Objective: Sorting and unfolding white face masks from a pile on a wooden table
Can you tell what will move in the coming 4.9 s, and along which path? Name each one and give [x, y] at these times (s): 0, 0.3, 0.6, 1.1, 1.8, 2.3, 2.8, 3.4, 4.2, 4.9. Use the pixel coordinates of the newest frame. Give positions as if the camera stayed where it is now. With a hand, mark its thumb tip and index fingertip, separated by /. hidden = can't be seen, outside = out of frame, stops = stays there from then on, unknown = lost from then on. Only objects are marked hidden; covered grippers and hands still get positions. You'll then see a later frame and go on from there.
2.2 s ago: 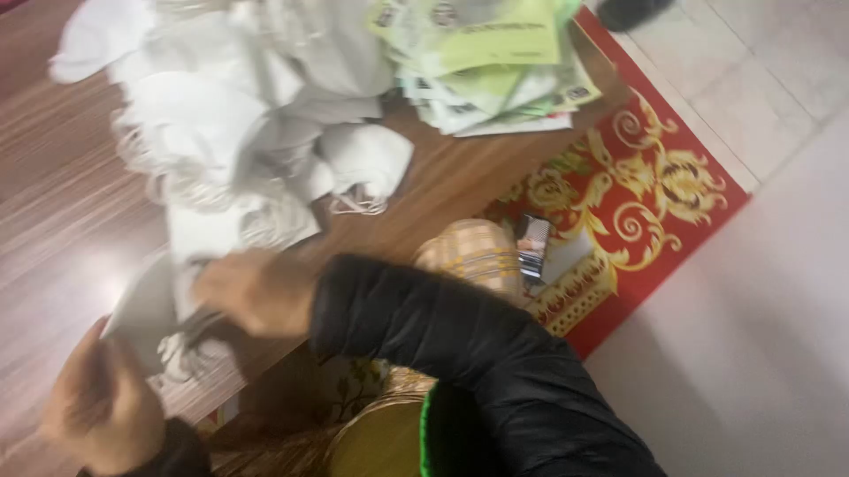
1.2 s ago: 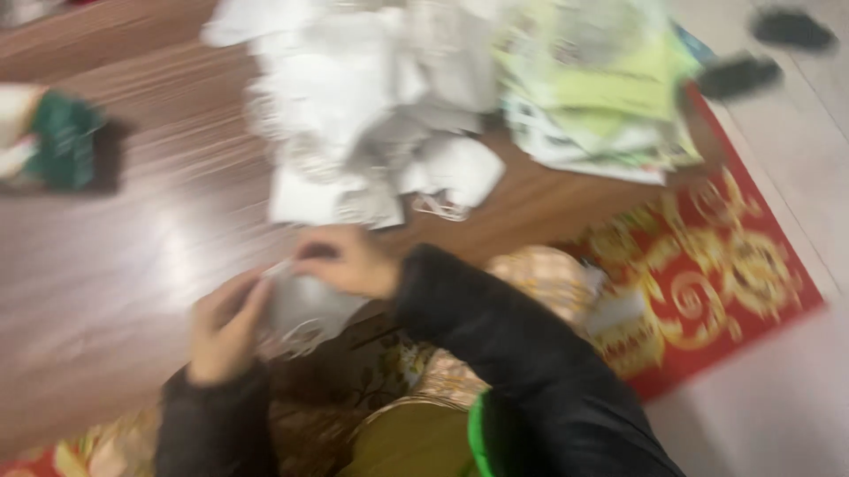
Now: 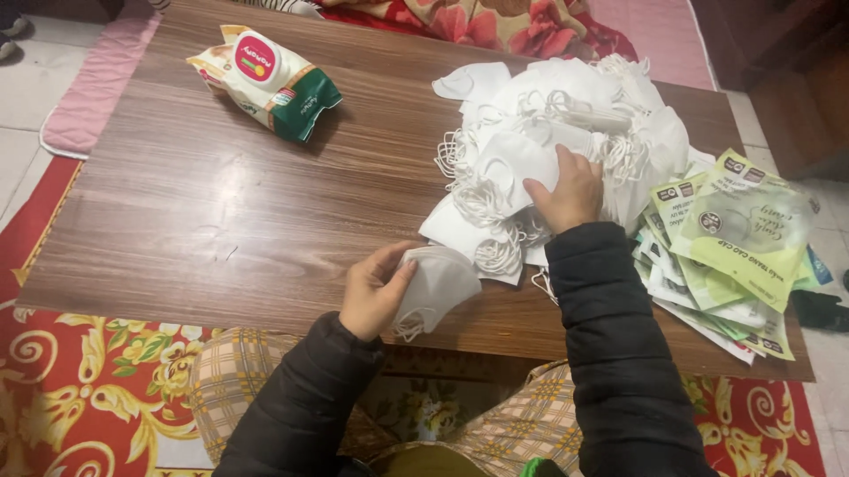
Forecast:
stack of white face masks: [435, 285] [437, 286] [422, 270] [421, 274] [439, 280] [436, 279] [429, 270] [439, 290] [446, 288] [440, 296]
white face mask: [515, 168] [513, 180] [514, 243] [474, 284] [448, 277] [444, 276] [436, 267] hidden hidden hidden
white face mask: hidden hidden hidden [503, 223] [497, 234] [496, 242] [507, 232] [462, 290] [453, 286] hidden
white face mask: hidden hidden hidden hidden hidden hidden hidden [511, 227] [497, 243] [479, 296]
left hand: [419, 264]/[419, 241] [412, 264]/[420, 242] [397, 257]/[410, 243] [413, 248]/[418, 243] [418, 255]/[422, 252] [417, 254]/[419, 251] [408, 249]/[410, 243] [429, 265]/[433, 259] stops
right hand: [528, 184]/[558, 148] [539, 188]/[550, 168] [541, 232]/[544, 221] [494, 262]/[490, 251] [509, 232]/[517, 211] [512, 235]/[518, 219] [528, 211]/[529, 204] [463, 263]/[461, 255] [506, 239]/[513, 209] [476, 269]/[474, 260]

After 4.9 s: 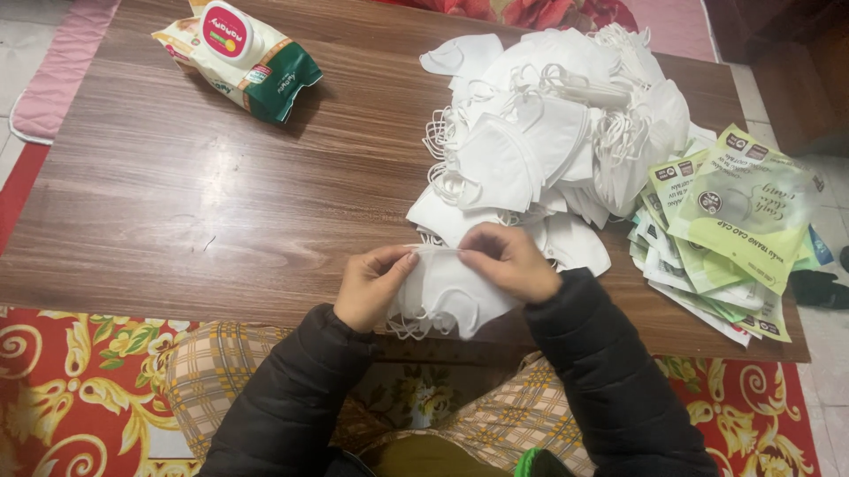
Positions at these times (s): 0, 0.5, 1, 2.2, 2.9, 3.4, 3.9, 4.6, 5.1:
white face mask: [467, 289] [437, 291] [434, 282] [447, 286] hidden hidden hidden hidden hidden
white face mask: [497, 166] [497, 166] hidden [502, 188] [452, 277] [447, 279] [447, 280] [471, 300] [456, 298]
left hand: [418, 259]/[422, 255] [419, 264]/[421, 257] [392, 261]/[392, 252] [411, 258]/[412, 250] [408, 253]/[411, 247] [414, 255]/[417, 249] [409, 255]/[414, 251] [413, 256]/[419, 253] [433, 269]/[433, 260]
right hand: [463, 260]/[462, 251] [449, 282]/[439, 272] [438, 265]/[438, 248] [540, 187]/[545, 178] [473, 251]/[476, 242] [466, 252]/[469, 244] [464, 246]/[468, 229] [472, 262]/[475, 249] [455, 265]/[458, 259]

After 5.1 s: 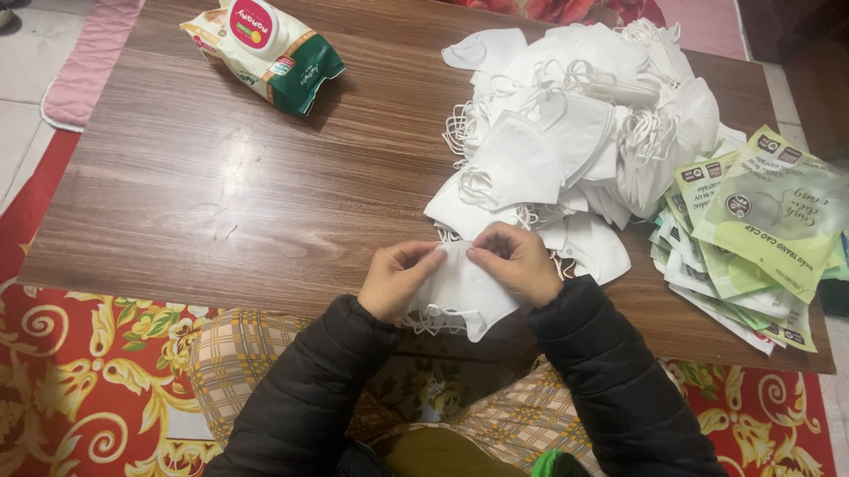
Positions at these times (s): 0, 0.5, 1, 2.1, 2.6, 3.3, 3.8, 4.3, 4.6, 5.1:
stack of white face masks: [448, 289] [461, 275] [447, 265] [447, 260] [443, 255] [442, 261] [452, 261] [447, 258] [430, 261] [444, 255]
white face mask: [471, 288] [468, 274] [454, 262] [456, 257] [450, 252] hidden hidden hidden hidden hidden
white face mask: [517, 163] [514, 162] [508, 165] [506, 165] [507, 166] [456, 257] [458, 259] [451, 255] hidden hidden
white face mask: hidden hidden hidden hidden hidden [508, 166] [511, 163] [506, 175] [468, 240] [457, 248]
left hand: [449, 257]/[448, 249] [433, 252]/[432, 242] [422, 245]/[423, 233] [426, 258]/[430, 237] [415, 255]/[424, 231] [425, 242]/[424, 236] [422, 242]/[423, 238] [419, 239]/[419, 236] [416, 234]/[419, 233] [414, 233]/[422, 234]
right hand: [470, 255]/[473, 249] [524, 198]/[546, 172] [540, 191]/[553, 180] [530, 198]/[546, 185] [554, 179]/[560, 172] [492, 237]/[491, 226] [529, 201]/[558, 171] [552, 183]/[558, 175] [521, 220]/[529, 210] [499, 231]/[504, 224]

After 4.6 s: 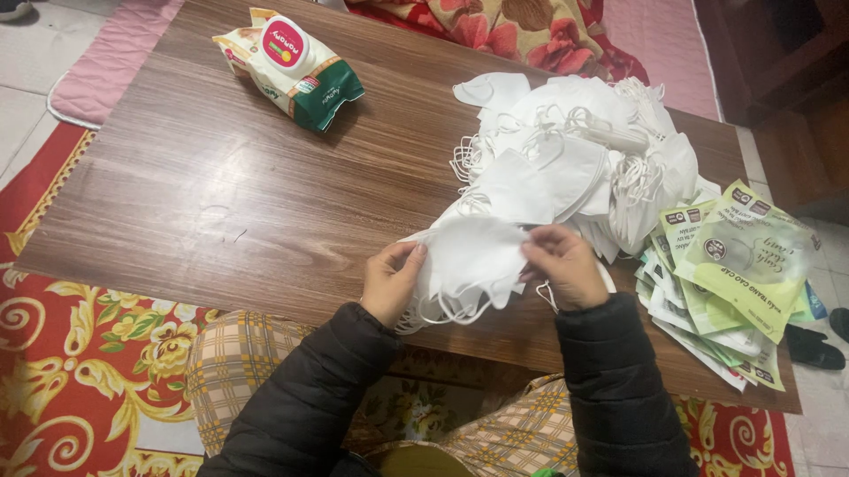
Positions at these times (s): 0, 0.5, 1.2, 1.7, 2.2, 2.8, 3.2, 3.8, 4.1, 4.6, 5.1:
stack of white face masks: [438, 276] [451, 272] [461, 274] [461, 275] [453, 273] [453, 273] [459, 271] [464, 276] [456, 277] [444, 280] [457, 275]
white face mask: [475, 258] [464, 265] [469, 272] [469, 271] [460, 269] hidden hidden hidden hidden hidden hidden
white face mask: [517, 188] [517, 188] [517, 190] [519, 188] [540, 224] [471, 267] [467, 267] [470, 273] [463, 274] hidden hidden
white face mask: hidden hidden hidden hidden hidden [515, 192] [515, 192] [515, 193] [540, 210] [482, 268] [471, 269]
right hand: [525, 244]/[532, 236] [502, 253]/[507, 247] [526, 231]/[557, 207] [555, 219]/[559, 215] [602, 214]/[610, 209] [524, 249]/[527, 246] [527, 235]/[529, 229] [548, 215]/[555, 211] [585, 225]/[590, 223] [533, 245]/[538, 235] [514, 253]/[516, 247]

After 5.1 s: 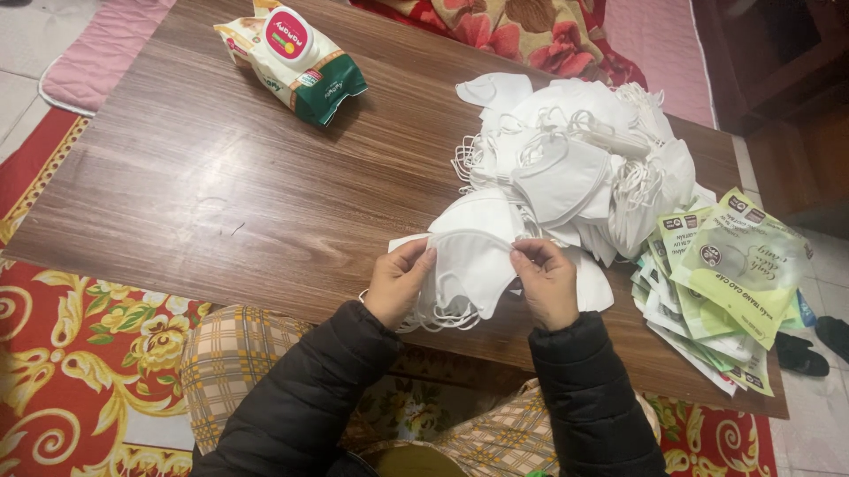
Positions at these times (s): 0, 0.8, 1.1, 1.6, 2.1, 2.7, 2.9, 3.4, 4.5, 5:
stack of white face masks: [458, 274] [454, 267] [459, 267] [458, 267] [459, 267] [420, 237] [420, 237] [427, 239] [447, 275] [442, 259]
white face mask: [472, 269] [470, 257] [473, 261] [463, 265] [464, 264] [425, 229] [427, 231] [434, 235] hidden hidden
white face mask: hidden hidden hidden hidden hidden [479, 237] [488, 236] [499, 242] [464, 276] hidden
left hand: [435, 252]/[442, 239] [418, 244]/[427, 235] [425, 246]/[432, 239] [422, 245]/[432, 239] [434, 264]/[451, 248] [401, 228]/[402, 210] [401, 228]/[405, 214] [406, 231]/[411, 219] [445, 262]/[448, 260] [421, 240]/[426, 244]
right hand: [515, 253]/[517, 247] [514, 258]/[524, 240] [519, 252]/[521, 245] [499, 255]/[510, 254] [497, 247]/[507, 247] [502, 247]/[515, 231] [518, 243]/[534, 219] [509, 249]/[547, 213] [476, 266]/[489, 241] [501, 242]/[492, 234]

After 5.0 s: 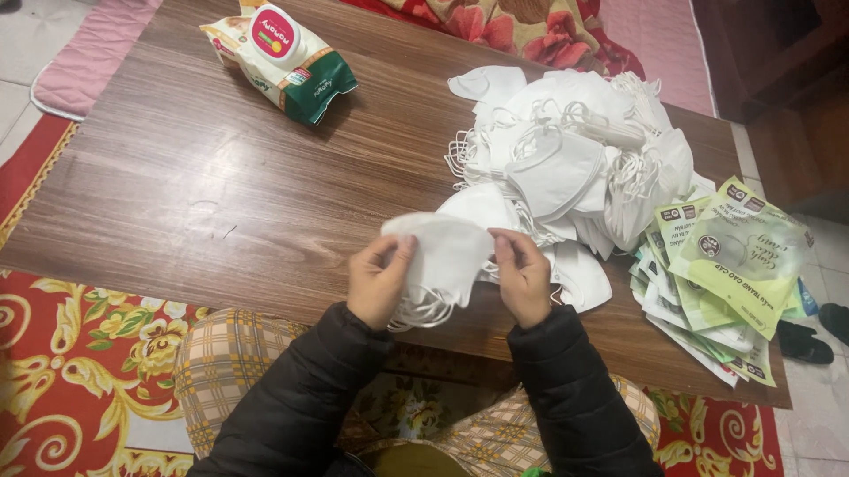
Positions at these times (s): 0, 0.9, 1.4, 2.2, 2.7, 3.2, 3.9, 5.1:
stack of white face masks: [438, 258] [427, 246] [429, 247] [424, 243] [425, 245] [423, 244] [420, 241] [446, 272]
white face mask: hidden hidden hidden [490, 237] [483, 252] [481, 256] [516, 233] [459, 272]
left hand: [415, 239]/[421, 243] [407, 236]/[410, 237] [406, 237]/[410, 236] [404, 233]/[409, 232] [406, 233]/[411, 233] [405, 232]/[409, 231] [399, 227]/[401, 223] [425, 249]/[437, 252]
right hand: [496, 240]/[488, 232] [437, 301]/[450, 275] [443, 297]/[462, 270] [497, 264]/[505, 245] [483, 264]/[501, 230] [501, 244]/[507, 237] [550, 224]/[560, 221] [486, 252]/[492, 246]

